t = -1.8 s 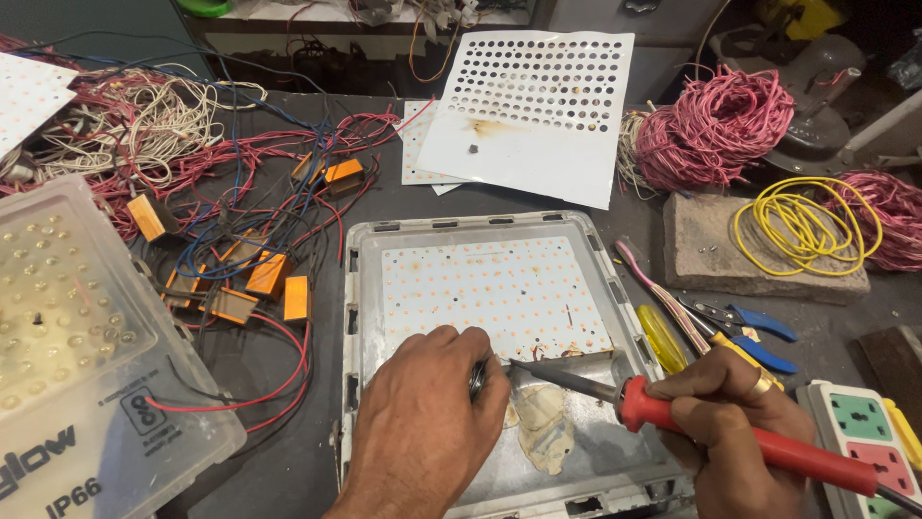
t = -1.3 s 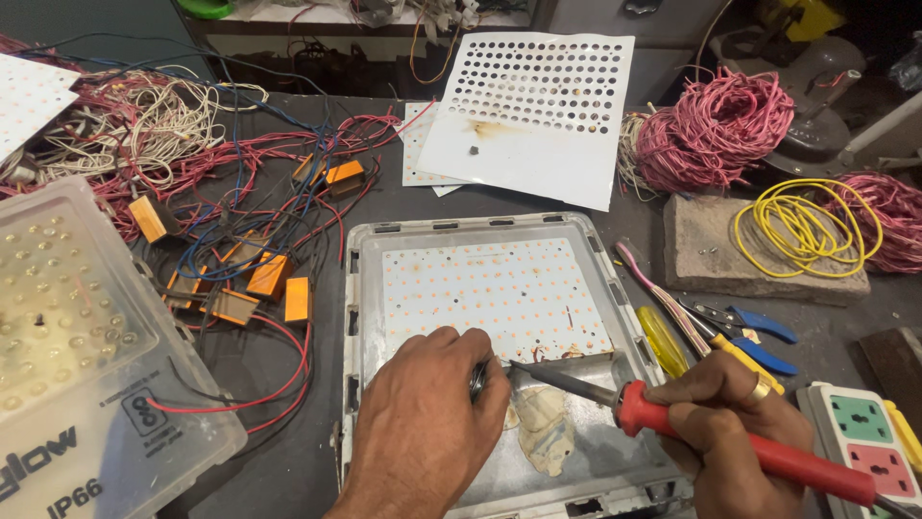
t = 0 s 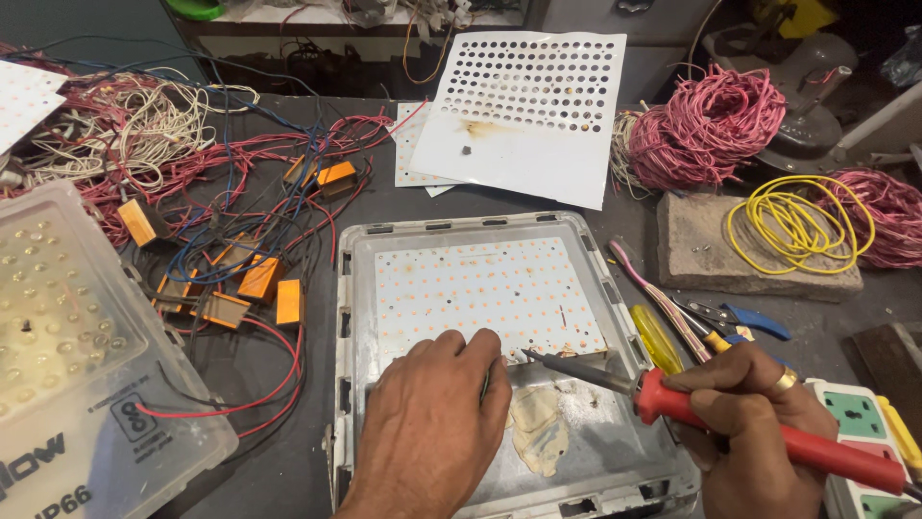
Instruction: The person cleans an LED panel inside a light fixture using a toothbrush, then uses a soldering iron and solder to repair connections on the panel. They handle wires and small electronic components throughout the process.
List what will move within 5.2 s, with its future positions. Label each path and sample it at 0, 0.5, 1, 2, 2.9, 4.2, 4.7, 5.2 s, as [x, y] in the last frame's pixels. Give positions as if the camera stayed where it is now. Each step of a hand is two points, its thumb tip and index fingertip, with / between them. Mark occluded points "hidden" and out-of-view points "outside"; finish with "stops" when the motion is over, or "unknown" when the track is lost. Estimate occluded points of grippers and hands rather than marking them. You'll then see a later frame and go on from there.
red-handled soldering iron: [683, 407] [676, 410] [675, 410] [674, 414] [672, 415] [695, 408] [805, 361] [891, 347]
green solder wire spool: [486, 381] [485, 381] [487, 382] [491, 384] [492, 387] [462, 363] [443, 312] [500, 335]
left hand: [500, 374]/[484, 363] [500, 372]/[485, 362] [502, 372]/[486, 364] [504, 374]/[487, 369] [503, 376]/[487, 371] [481, 339]/[462, 341] [460, 309]/[451, 291] [524, 346]/[503, 308]
right hand: [716, 404]/[692, 404] [705, 404]/[684, 404] [701, 406]/[682, 404] [700, 412]/[687, 407] [698, 413]/[689, 407] [722, 406]/[712, 405] [874, 356]/[827, 374] outside/[918, 378]

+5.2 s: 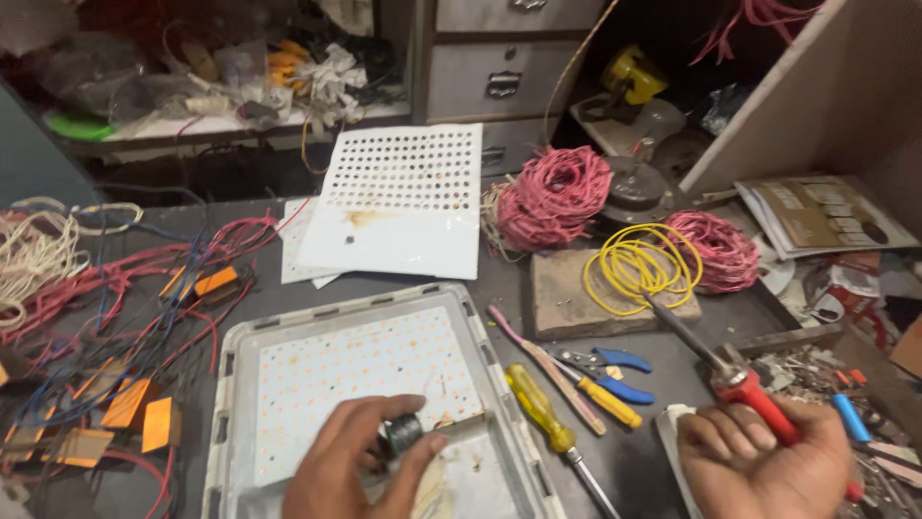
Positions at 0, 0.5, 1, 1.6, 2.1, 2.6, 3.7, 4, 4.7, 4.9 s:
red-handled soldering iron: [746, 391] [726, 392] [779, 368] hidden hidden hidden hidden hidden hidden hidden
green solder wire spool: [401, 434] [437, 278] [588, 285] stops
orange LED driver with red and black wires: [157, 424] [157, 424] [157, 424] [157, 424] [164, 399] [378, 486] [422, 507] outside [349, 485] [372, 498]
left hand: [437, 434]/[418, 399] [455, 293]/[437, 261] [365, 294]/[334, 271] [199, 440]/[166, 429] [157, 432]/[127, 444] outside/[350, 496] [214, 466]/[243, 438] [178, 424]/[205, 407] [303, 408]/[322, 410] [346, 417]/[366, 414]
right hand: [783, 394]/[769, 415] [761, 406]/[735, 391] [757, 401]/[733, 393] [722, 373]/[701, 376] [704, 362]/[688, 381] [472, 493]/[448, 449] [487, 463]/[485, 431] outside/[420, 500] outside/[428, 448] outside/[397, 493]

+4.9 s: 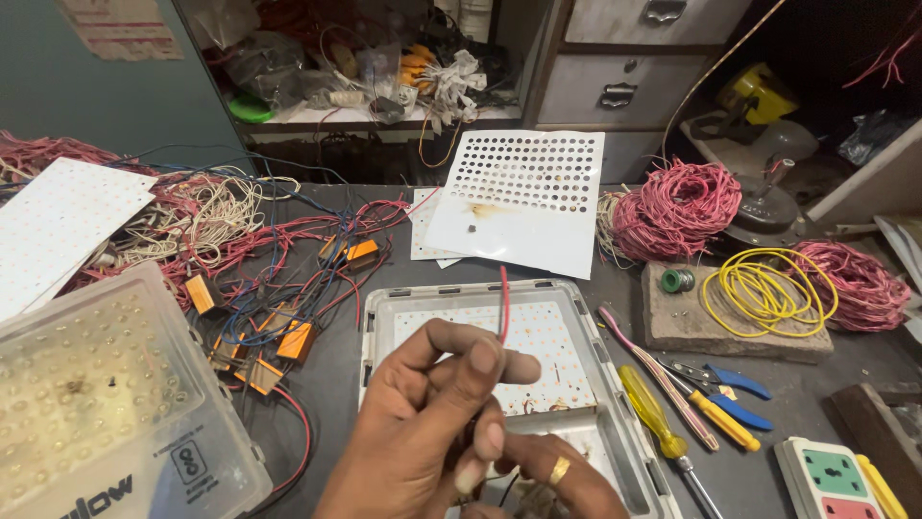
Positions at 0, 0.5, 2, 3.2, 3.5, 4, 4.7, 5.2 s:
orange LED driver with red and black wires: [483, 432] [532, 450] [582, 450] [554, 448] [526, 451] [502, 491] [484, 496] [507, 499]
left hand: [484, 353]/[492, 358] [541, 412]/[552, 388] [579, 472]/[573, 449] [546, 449]/[547, 440] [531, 438]/[530, 437] [520, 435]/[506, 425] [491, 486]/[497, 489] [511, 483]/[527, 495]
right hand: [490, 505]/[492, 441] [496, 493]/[512, 464] [599, 447]/[599, 423] [593, 420]/[580, 410] [577, 438]/[570, 413] [599, 424]/[601, 411] [636, 420]/[625, 420] [661, 410]/[633, 390]

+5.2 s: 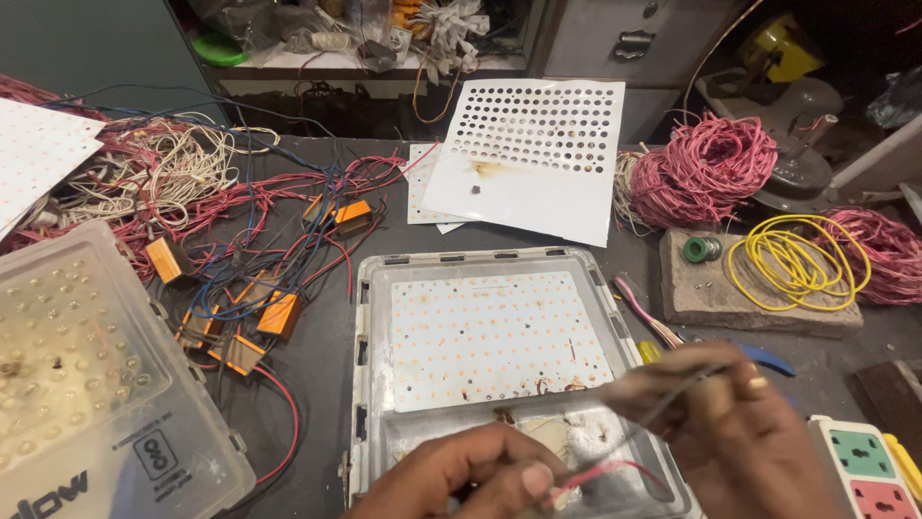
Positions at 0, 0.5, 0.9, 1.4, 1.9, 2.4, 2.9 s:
orange LED driver with red and black wires: [533, 500] [484, 474] [494, 477] [495, 488] [490, 496] [487, 482] [484, 495]
left hand: [531, 475]/[547, 485] [506, 458]/[493, 455] [515, 478]/[507, 446] [513, 422]/[501, 432] [491, 425]/[475, 429] [487, 432]/[471, 434] [486, 433]/[471, 431]
right hand: [703, 393]/[667, 368] [640, 383]/[623, 364] [574, 420]/[565, 403] [528, 467]/[523, 445] [586, 414]/[583, 406] outside outside

